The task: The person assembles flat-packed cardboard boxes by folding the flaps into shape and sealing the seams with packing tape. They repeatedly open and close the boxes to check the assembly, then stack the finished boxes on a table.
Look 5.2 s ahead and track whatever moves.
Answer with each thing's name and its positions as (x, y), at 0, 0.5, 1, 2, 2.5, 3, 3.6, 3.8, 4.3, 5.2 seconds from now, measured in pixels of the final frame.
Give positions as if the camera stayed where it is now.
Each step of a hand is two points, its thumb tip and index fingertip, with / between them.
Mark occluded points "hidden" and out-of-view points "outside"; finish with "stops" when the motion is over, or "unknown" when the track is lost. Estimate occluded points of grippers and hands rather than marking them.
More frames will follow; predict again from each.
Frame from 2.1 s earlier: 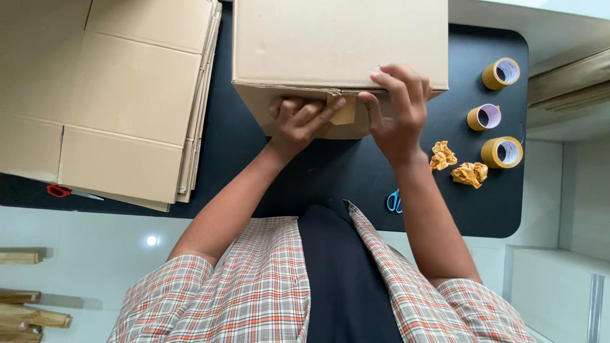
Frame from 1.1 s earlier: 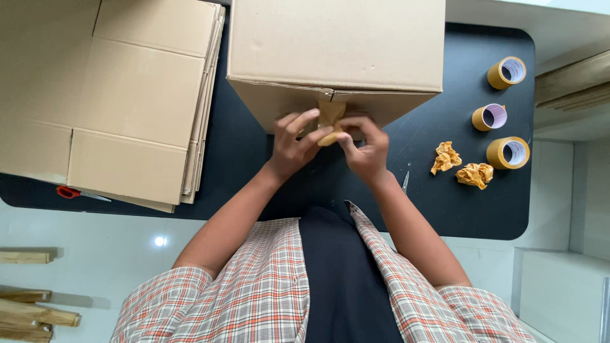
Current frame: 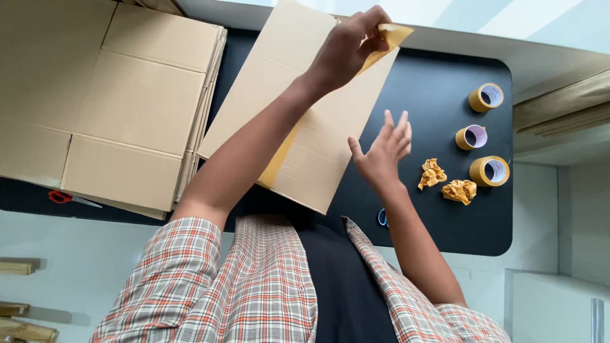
brown cardboard box: (300, 110) (322, 109) (338, 98) (309, 121) (309, 121) (335, 71) (335, 66) (333, 74) (331, 90) (325, 91)
strip of yellow-brown packing tape: (329, 91) (308, 101) (331, 138) (356, 55) (334, 55) (421, 15) (437, 26) (439, 39) (429, 40) (364, 80)
strip of yellow-brown packing tape: hidden hidden hidden (326, 118) (326, 118) (326, 118) (326, 118) (326, 118) (326, 118) (314, 119)
left hand: (383, 38)/(382, 31) (327, 78)/(315, 25) (320, 152)/(310, 165) (346, 11)/(333, 40) (304, 77)/(335, 56) (285, 63)/(295, 50) (293, 27)/outside (289, 35)/outside (332, 85)/(332, 69) (310, 76)/(333, 75)
right hand: (351, 137)/(387, 113) (319, 123)/(319, 129) (334, 119)/(348, 126) (363, 59)/(381, 44) (362, 48)/(355, 46) (440, 14)/(437, 2) (429, 22)/(444, 17) (433, 34)/(446, 15) (426, 44)/(437, 15) (365, 63)/(352, 62)

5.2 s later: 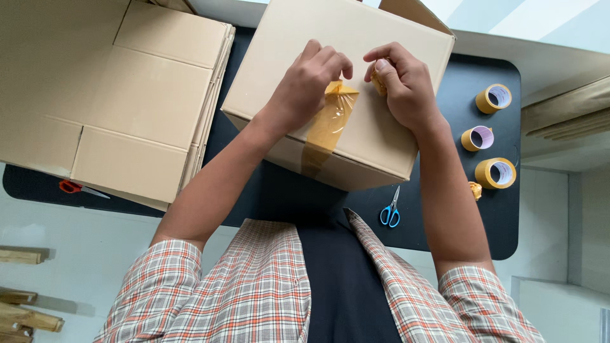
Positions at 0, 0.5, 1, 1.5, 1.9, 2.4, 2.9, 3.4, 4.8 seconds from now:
brown cardboard box: (338, 91) (343, 87) (347, 83) (359, 82) (359, 83) (360, 113) (364, 103) (365, 104) (334, 109)
strip of yellow-brown packing tape: (378, 80) (391, 57) (368, 101) (378, 121) hidden hidden hidden (421, 82) hidden
strip of yellow-brown packing tape: (330, 122) (337, 123) (337, 122) (351, 140) (354, 96) (361, 65) (380, 65) (394, 85) (330, 123)
left hand: (322, 74)/(346, 74) (360, 108)/(347, 87) (354, 108)/(354, 99) (308, 151)/(295, 97) (303, 74)/(287, 59) (351, 34)/outside (366, 23)/outside (370, 41)/outside (314, 105)/(314, 83)
right hand: (381, 62)/(366, 61) (377, 66)/(380, 36) (345, 128)/(347, 107) (345, 157)/(357, 125) (364, 82)/(363, 85) (379, 28)/(377, 33) (373, 57)/(371, 42) (398, 108)/(401, 77) (322, 155)/(319, 146)

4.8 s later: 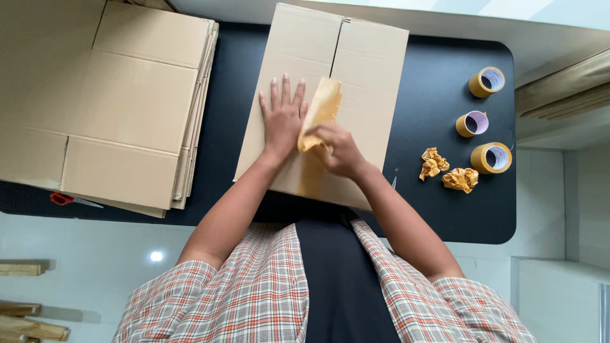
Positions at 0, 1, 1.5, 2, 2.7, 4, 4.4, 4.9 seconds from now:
brown cardboard box: (327, 105) (335, 89) (334, 87) (333, 82) (340, 83) (336, 90) stops
strip of yellow-brown packing tape: hidden (360, 140) (343, 119) (333, 115) (350, 161) (365, 178) (414, 177) (463, 162)
strip of yellow-brown packing tape: (319, 119) (337, 116) (334, 133) (331, 124) (344, 152) (368, 169) hidden hidden
left hand: (306, 102)/(304, 81) (332, 94)/(335, 92) (330, 147)/(329, 120) (336, 154)/(319, 88) (322, 157)/(346, 123) (357, 166)/(358, 177) (389, 199)/(390, 180) (328, 169)/(334, 159)
right hand: (317, 152)/(314, 144) (344, 146)/(345, 135) (339, 117)/(337, 117) (341, 119)/(337, 115) (355, 153)/(352, 158) (383, 176)/(396, 161) (404, 171)/(404, 170) (455, 166)/(482, 155)

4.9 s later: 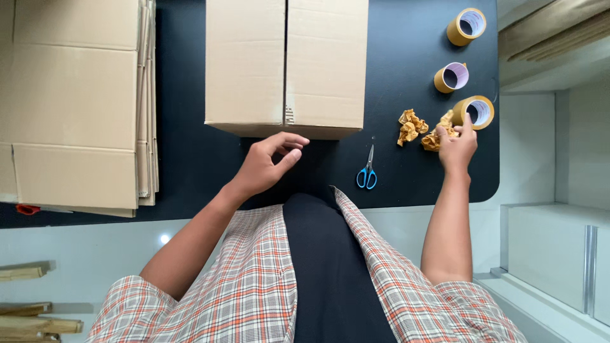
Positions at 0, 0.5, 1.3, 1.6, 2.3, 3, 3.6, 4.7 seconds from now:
brown cardboard box: (286, 62) (293, 59) (293, 50) (288, 48) (279, 47) (242, 81) (263, 92) (298, 98)
strip of yellow-brown packing tape: (448, 124) (451, 133) (416, 138) (362, 146) stops
left hand: (303, 151)/(308, 139) (280, 133)/(274, 106) (269, 120)/(263, 102) (231, 109)/(214, 90) (176, 85)/(185, 91) (183, 109)/(190, 108) (287, 141)/(278, 138) (222, 140)/(234, 123)
right hand: (441, 128)/(468, 113) (445, 120)/(452, 122) (416, 85)/(410, 86) (293, 134)/(298, 93) (415, 80)/(403, 89) (285, 142)/(298, 131) (374, 107)/(372, 102) (378, 105)/(391, 89)

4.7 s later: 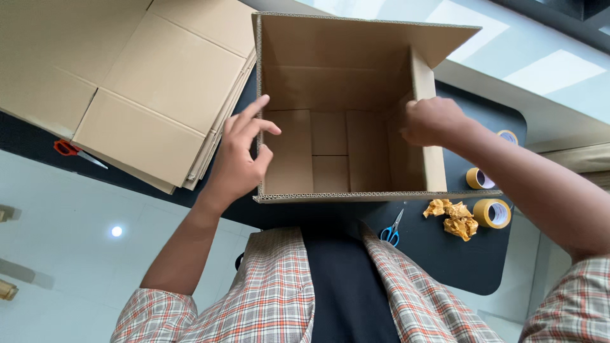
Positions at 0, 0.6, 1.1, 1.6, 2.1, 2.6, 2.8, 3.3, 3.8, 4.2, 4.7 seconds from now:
brown cardboard box: (343, 119) (341, 102) (352, 96) (355, 70) (287, 69) (289, 68) (285, 72) (311, 89) (304, 67) (303, 69) (310, 53)
left hand: (263, 149)/(278, 134) (189, 101)/(204, 77) (240, 64)/(260, 58) (276, 79)/(255, 70) (149, 52)/(152, 56) (155, 72)/(156, 77) (186, 87)/(184, 98) (194, 84)/(197, 92) (178, 64)/(166, 100) (147, 62)/(140, 95) (171, 51)/(121, 46)
right hand: (404, 132)/(417, 118) (505, 63)/(475, 40) unknown

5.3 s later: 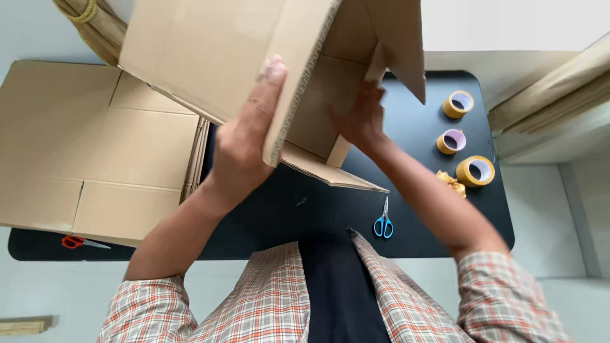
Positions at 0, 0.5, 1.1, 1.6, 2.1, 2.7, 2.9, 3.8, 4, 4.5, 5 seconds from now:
brown cardboard box: (281, 81) (284, 113) (310, 133) (297, 152) (283, 129) (321, 136) (318, 119) (10, 158) (2, 146) (91, 130) (102, 123)
left hand: (268, 114)/(275, 74) (172, 174)/(195, 137) (95, 227)/(163, 193) (203, 191)/(208, 194) (190, 166)/(155, 158) (209, 156)/(185, 147) (166, 150)/(138, 122) outside outside (121, 179)/(102, 157) (206, 269)/(213, 274)
right hand: (330, 107)/(356, 87) (425, 111)/(422, 119) (473, 102)/(473, 99) (492, 151)/(485, 144) (448, 142)/(448, 143) (501, 152)/(502, 173) (518, 159)/(519, 166) (261, 156)/(260, 167) (244, 163)/(241, 173) (265, 200)/(271, 191) outside

